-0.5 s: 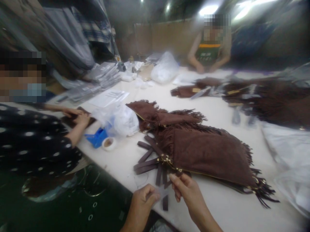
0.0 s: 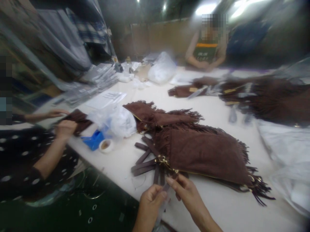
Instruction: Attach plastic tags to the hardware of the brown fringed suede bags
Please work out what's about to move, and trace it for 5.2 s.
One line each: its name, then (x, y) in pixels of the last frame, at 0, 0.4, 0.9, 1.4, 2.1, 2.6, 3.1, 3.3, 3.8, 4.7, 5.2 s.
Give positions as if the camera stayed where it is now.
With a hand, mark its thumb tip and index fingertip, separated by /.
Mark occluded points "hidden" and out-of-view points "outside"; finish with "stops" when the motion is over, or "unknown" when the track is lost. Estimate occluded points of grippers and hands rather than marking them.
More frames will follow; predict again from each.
clear plastic sleeve: (163, 201) (170, 195) (174, 188) (176, 183) (175, 182) (177, 182) (178, 181) (180, 181) (179, 178) (176, 179) (176, 177)
brown suede zipper pull: (168, 186) (171, 191) (174, 186) (175, 182) (174, 183) (176, 182) (177, 182) (181, 184) (179, 181) (176, 185) (176, 183)
left hand: (166, 192)/(166, 196) (170, 188)/(170, 191) (170, 183)/(172, 179) (173, 177)/(176, 174) (173, 176)/(176, 178) (174, 172)/(178, 173) (176, 170)/(179, 171) (179, 170)/(183, 170) unknown
right hand: (170, 178)/(171, 184) (177, 188)/(175, 193) (183, 183)/(182, 189) (184, 179)/(183, 185) (184, 184)/(177, 175) (183, 179)/(180, 175) (183, 178)/(181, 180) (184, 178)/(181, 177) (183, 179)/(180, 177) (181, 179)/(180, 175) (180, 181)/(176, 177)

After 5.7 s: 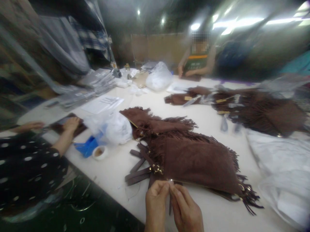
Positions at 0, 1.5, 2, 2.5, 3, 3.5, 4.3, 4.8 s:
clear plastic sleeve: (170, 187) hidden hidden (168, 197) (168, 192) stops
right hand: (175, 197)/(169, 184) outside outside unknown

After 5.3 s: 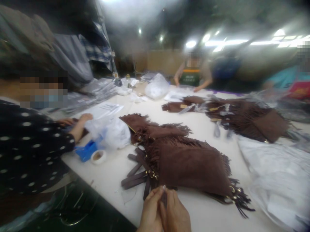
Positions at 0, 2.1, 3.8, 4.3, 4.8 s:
clear plastic sleeve: (164, 195) (169, 206) (172, 190) stops
clear plastic sleeve: hidden hidden hidden (298, 228) outside
brown suede zipper pull: (164, 198) (170, 209) (172, 190) stops
left hand: (164, 189)/(162, 189) (167, 192)/(170, 191) unknown
right hand: (163, 199)/(163, 191) (166, 203)/(167, 203) outside/(294, 229) (292, 230)/outside outside

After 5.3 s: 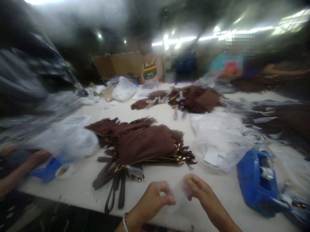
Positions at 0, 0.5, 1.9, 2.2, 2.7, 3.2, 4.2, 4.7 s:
clear plastic sleeve: (178, 195) (143, 200) (106, 209) (101, 212) (89, 222) outside outside (89, 225)
brown wrist strap with gold clasp: (111, 195) (111, 195) (111, 195) (111, 195) (111, 195) (99, 201) (103, 203) (108, 201)
left hand: (175, 202)/(172, 201) (139, 201)/(137, 212) (106, 212)/(103, 222) (102, 213)/(105, 216) (90, 214)/(92, 224) (79, 229)/outside (85, 225)/(89, 229) (94, 209)/(101, 210)
right hand: (187, 181)/(186, 187) (149, 196)/(149, 186) (113, 195)/(118, 201) (108, 200)/(111, 207) (110, 186)/(115, 183) (92, 190)/(99, 191) (92, 194)/(101, 196) (94, 195)/(102, 198)

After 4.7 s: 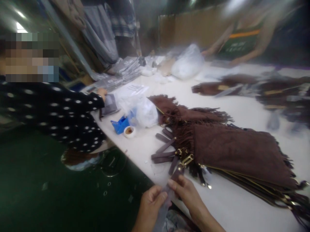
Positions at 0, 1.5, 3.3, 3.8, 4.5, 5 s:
clear plastic sleeve: (164, 206) (184, 175) (185, 175) (189, 166) (187, 162) (189, 161)
brown wrist strap with gold clasp: (172, 187) (184, 177) (183, 178) (185, 171) (183, 173) (183, 178)
left hand: (168, 193)/(170, 195) (186, 166)/(188, 164) (184, 157)/(187, 162) (188, 160)/(188, 165) (184, 160)/(186, 162) (189, 157)/(189, 162)
right hand: (169, 179)/(172, 184) (194, 166)/(188, 169) (198, 167)/(194, 169) unknown

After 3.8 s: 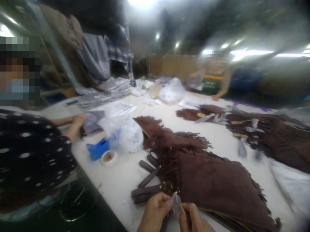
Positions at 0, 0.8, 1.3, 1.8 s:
clear plastic sleeve: (174, 209) (172, 203) (174, 201) (172, 224)
brown wrist strap with gold clasp: (170, 217) (167, 222) (167, 230) outside
left hand: (173, 201)/(173, 205) (169, 200)/(170, 204) (173, 196)/(174, 202) (177, 196)/(174, 202)

